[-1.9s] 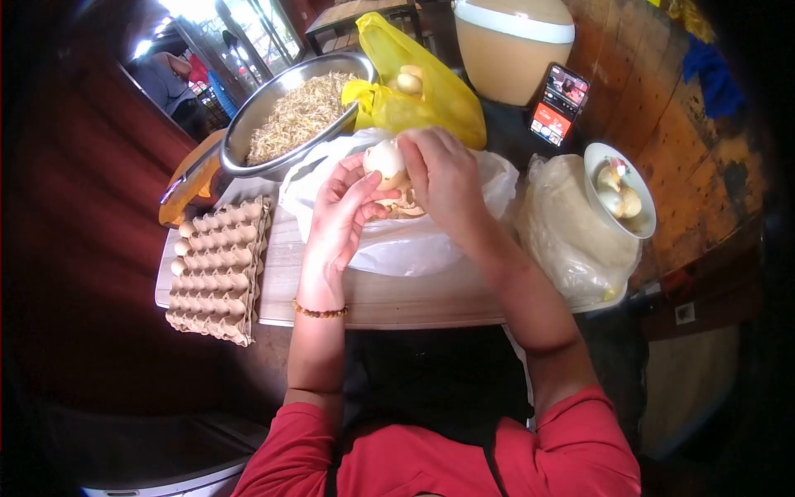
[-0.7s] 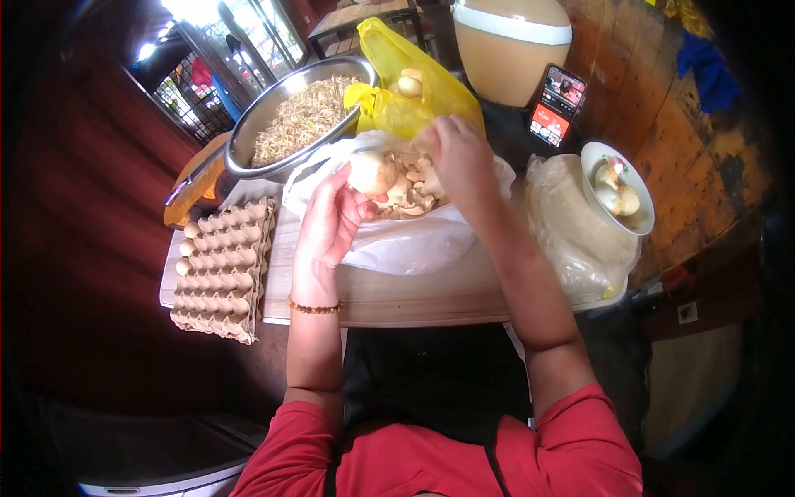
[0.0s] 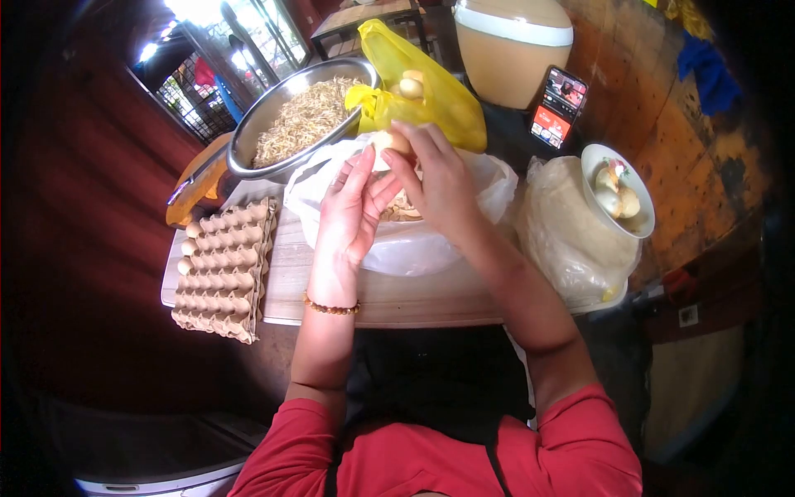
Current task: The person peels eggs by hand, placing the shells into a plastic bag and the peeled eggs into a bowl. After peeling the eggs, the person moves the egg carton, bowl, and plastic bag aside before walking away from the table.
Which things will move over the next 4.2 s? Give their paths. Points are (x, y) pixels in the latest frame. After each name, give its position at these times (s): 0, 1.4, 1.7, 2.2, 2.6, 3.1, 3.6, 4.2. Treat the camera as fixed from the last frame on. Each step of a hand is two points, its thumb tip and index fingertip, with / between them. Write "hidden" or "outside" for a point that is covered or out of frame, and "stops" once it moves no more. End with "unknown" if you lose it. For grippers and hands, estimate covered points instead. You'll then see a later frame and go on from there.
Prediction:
boiled egg with exposed yolk: (386, 150) (400, 164) (395, 164) (394, 166) (388, 160) (387, 161) (383, 163) (361, 143)
left hand: (364, 149)/(380, 147) (399, 175)/(396, 153) (385, 173)/(385, 150) (398, 178)/(386, 153) (377, 167)/(374, 147) (375, 166)/(380, 159) (375, 158)/(377, 167) (361, 139)/(362, 140)
right hand: (391, 153)/(398, 124) (424, 132)/(422, 134) (429, 128)/(425, 135) (410, 137)/(415, 132) (421, 128)/(419, 128) (420, 126)/(412, 132) (422, 126)/(411, 130) (389, 192)/(397, 179)

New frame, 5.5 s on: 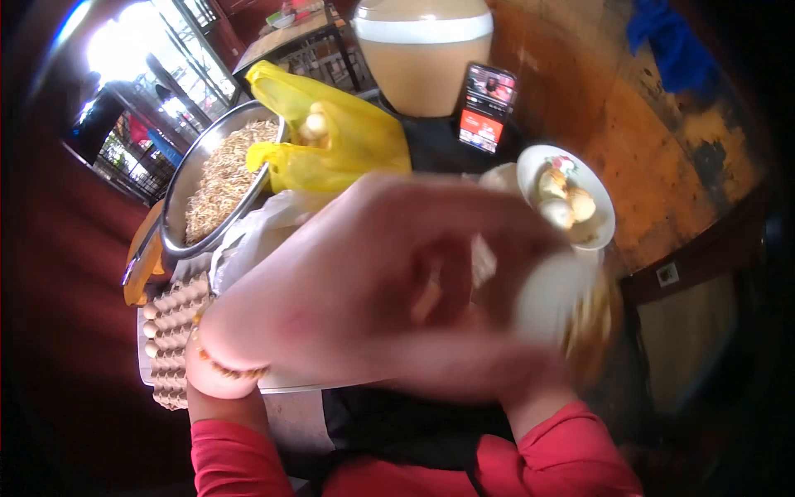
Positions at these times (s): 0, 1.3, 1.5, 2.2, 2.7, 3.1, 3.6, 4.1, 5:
boiled egg with exposed yolk: (565, 311) (540, 190) stops
pale brown boiled egg: (152, 349) (151, 357) (150, 353) (228, 349) (274, 274) (272, 274) (282, 268) (276, 248) (285, 251)
left hand: (519, 400)/(529, 242) (150, 346)/(146, 345) (150, 346)/(143, 343) (241, 350)/(218, 332) (255, 258)/(281, 251) (258, 248)/(286, 258) (268, 246)/(291, 240) (257, 241)/(278, 236) (283, 260)/(287, 240)
right hand: (318, 274)/(312, 240) (295, 250)/(291, 232) (296, 249)/(292, 230) (280, 280)/(273, 258) (280, 294)/(262, 236) (276, 284)/(260, 225) (287, 236)/(288, 217) (275, 254)/(285, 215) (293, 229)/(295, 227)

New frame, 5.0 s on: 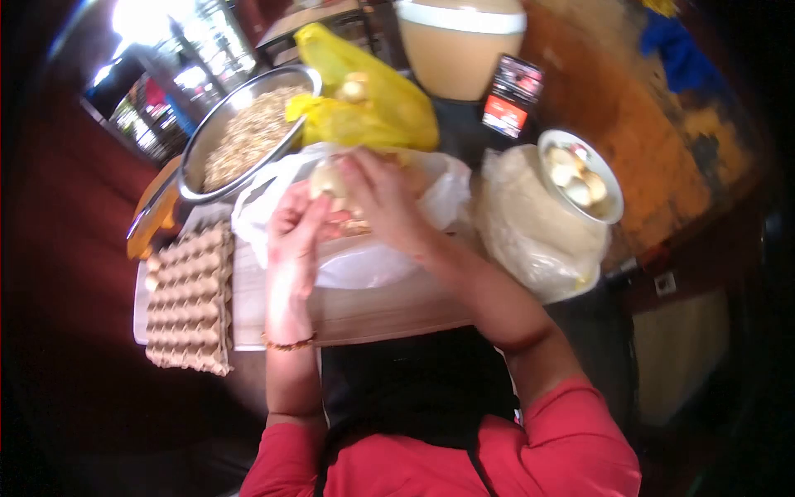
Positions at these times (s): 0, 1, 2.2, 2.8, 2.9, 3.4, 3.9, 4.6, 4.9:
pale brown boiled egg: (330, 181) (330, 187) (311, 196) (319, 194) (322, 194) (323, 193) (315, 178) (254, 114) (335, 72)
left hand: (323, 194)/(327, 179) (334, 203)/(334, 183) (301, 183)/(306, 168) (319, 192)/(312, 170) (322, 193)/(315, 172) (312, 197)/(312, 177) (289, 185)/(306, 172) (230, 111)/(252, 100) (347, 79)/(331, 63)
right hand: (341, 162)/(339, 165) (345, 164)/(340, 169) (345, 160)/(346, 156) (330, 180)/(323, 165) (332, 180)/(328, 167) (342, 163)/(339, 177) (349, 144)/(339, 172) (321, 191)/(332, 167) (319, 198)/(327, 176)

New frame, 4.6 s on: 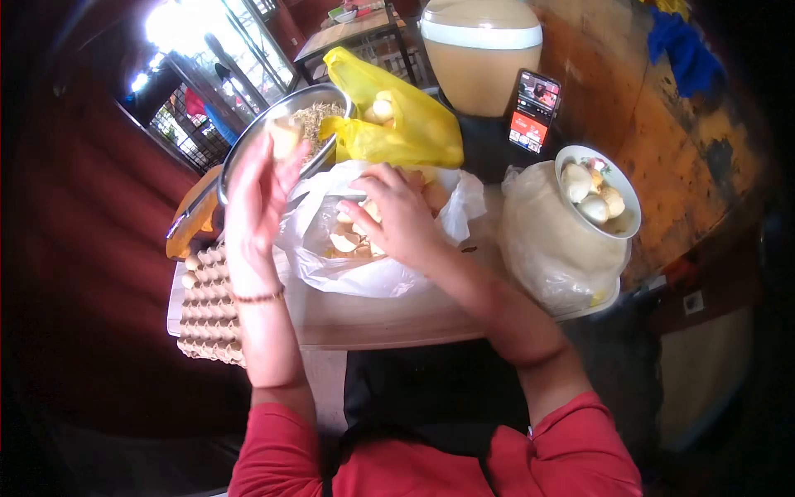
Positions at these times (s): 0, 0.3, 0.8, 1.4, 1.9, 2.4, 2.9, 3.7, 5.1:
boiled egg with exposed yolk: (575, 181) (575, 181) (575, 181) (583, 183) (585, 182) (640, 347) (651, 350) (594, 241) (389, 166)
pale brown boiled egg: (284, 137) (362, 93) hidden hidden hidden hidden hidden hidden hidden
left hand: (262, 134)/(282, 123) (373, 99)/(358, 84) (412, 76)/(404, 59) (577, 198)/(598, 151) (577, 189)/(603, 147) (626, 362)/(692, 245) (612, 351)/(670, 153) (565, 283)/(591, 83) (404, 182)/(397, 136)
right hand: (345, 206)/(356, 185) (343, 213)/(351, 193) (340, 220)/(355, 200) (352, 202)/(341, 184) (353, 197)/(345, 183) (367, 244)/(369, 236) (403, 289)/(404, 283) (442, 245)/(440, 232) (358, 221)/(357, 200)

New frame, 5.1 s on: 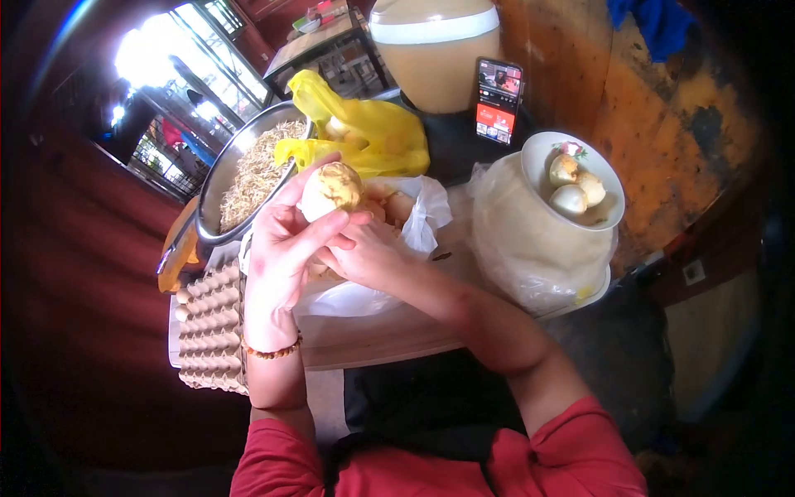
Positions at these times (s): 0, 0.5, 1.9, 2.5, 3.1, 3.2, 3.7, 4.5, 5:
boiled egg with exposed yolk: (332, 193) (381, 416) hidden hidden hidden hidden hidden hidden hidden
pale brown boiled egg: (181, 313) (181, 313) (181, 313) (178, 318) (163, 300) (154, 296) (210, 296) (284, 249) (279, 246)
left hand: (343, 210)/(336, 159) (284, 436)/(390, 334) (253, 225)/(226, 205) (177, 305)/(169, 307) (171, 294)/(159, 296) (163, 291)/(144, 286) (230, 295)/(212, 266) (286, 239)/(308, 223) (290, 234)/(310, 220)
right hand: (318, 247)/(314, 226) (309, 250)/(317, 236) (322, 209)/(331, 198) (312, 217)/(313, 202) (314, 217)/(317, 204) (312, 220)/(315, 207) (286, 268)/(270, 231) (309, 254)/(287, 216) (306, 243)/(289, 209)

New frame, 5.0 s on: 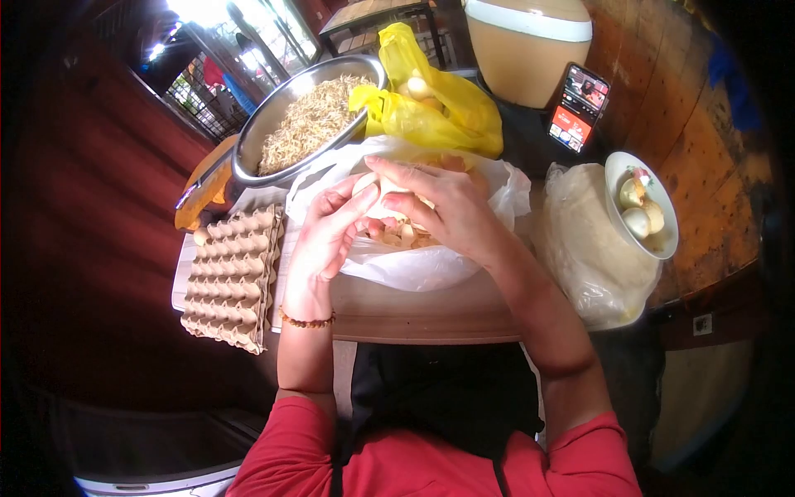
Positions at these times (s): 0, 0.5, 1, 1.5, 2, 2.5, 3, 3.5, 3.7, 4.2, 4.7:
pale brown boiled egg: (379, 194) (387, 197) (379, 182) (384, 178) (395, 189) (384, 184) (390, 195) (366, 191) (369, 190) (384, 190) (373, 191)
left hand: (370, 185)/(390, 176) (390, 198)/(393, 177) (370, 179)/(376, 162) (363, 166)/(392, 175) (376, 171)/(405, 186) (366, 170)/(396, 181) (370, 181)/(387, 182) (347, 188)/(363, 174) (351, 191)/(364, 174) (358, 193)/(375, 174) (329, 192)/(354, 173)
right hand: (388, 199)/(376, 157) (403, 183)/(392, 167) (393, 191)/(386, 155) (398, 196)/(391, 153) (412, 189)/(410, 166) (403, 182)/(397, 155) (407, 181)/(408, 170) (397, 186)/(391, 161) (397, 185)/(387, 156) (408, 181)/(409, 167) (411, 173)/(412, 164)

